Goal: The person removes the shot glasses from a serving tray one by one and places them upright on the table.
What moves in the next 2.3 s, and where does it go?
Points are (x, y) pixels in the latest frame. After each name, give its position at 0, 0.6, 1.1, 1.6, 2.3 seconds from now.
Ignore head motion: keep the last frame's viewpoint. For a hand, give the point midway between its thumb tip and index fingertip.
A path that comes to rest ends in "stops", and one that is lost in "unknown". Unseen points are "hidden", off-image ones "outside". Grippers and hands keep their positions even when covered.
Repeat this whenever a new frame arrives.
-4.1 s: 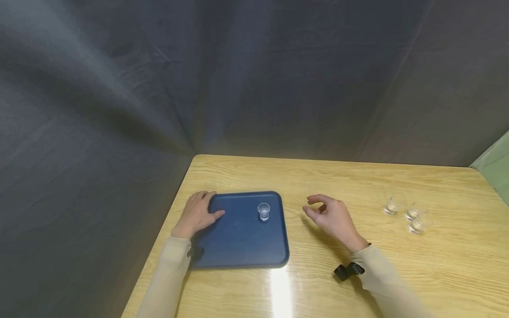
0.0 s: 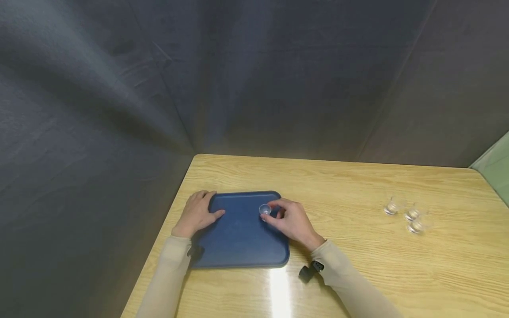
clear shot glass: (265, 212) (273, 211) (286, 210) (300, 214) (317, 216)
right hand: (270, 212) (277, 212) (291, 210) (306, 212) (323, 213)

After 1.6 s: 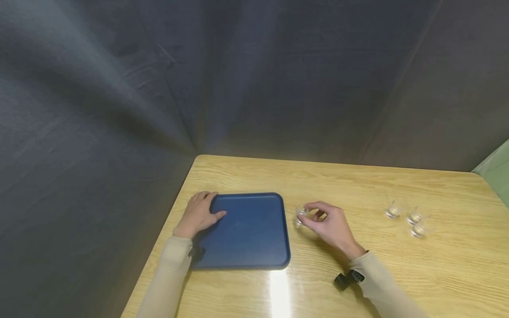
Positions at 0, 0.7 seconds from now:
clear shot glass: (301, 216) (318, 218)
right hand: (307, 214) (325, 216)

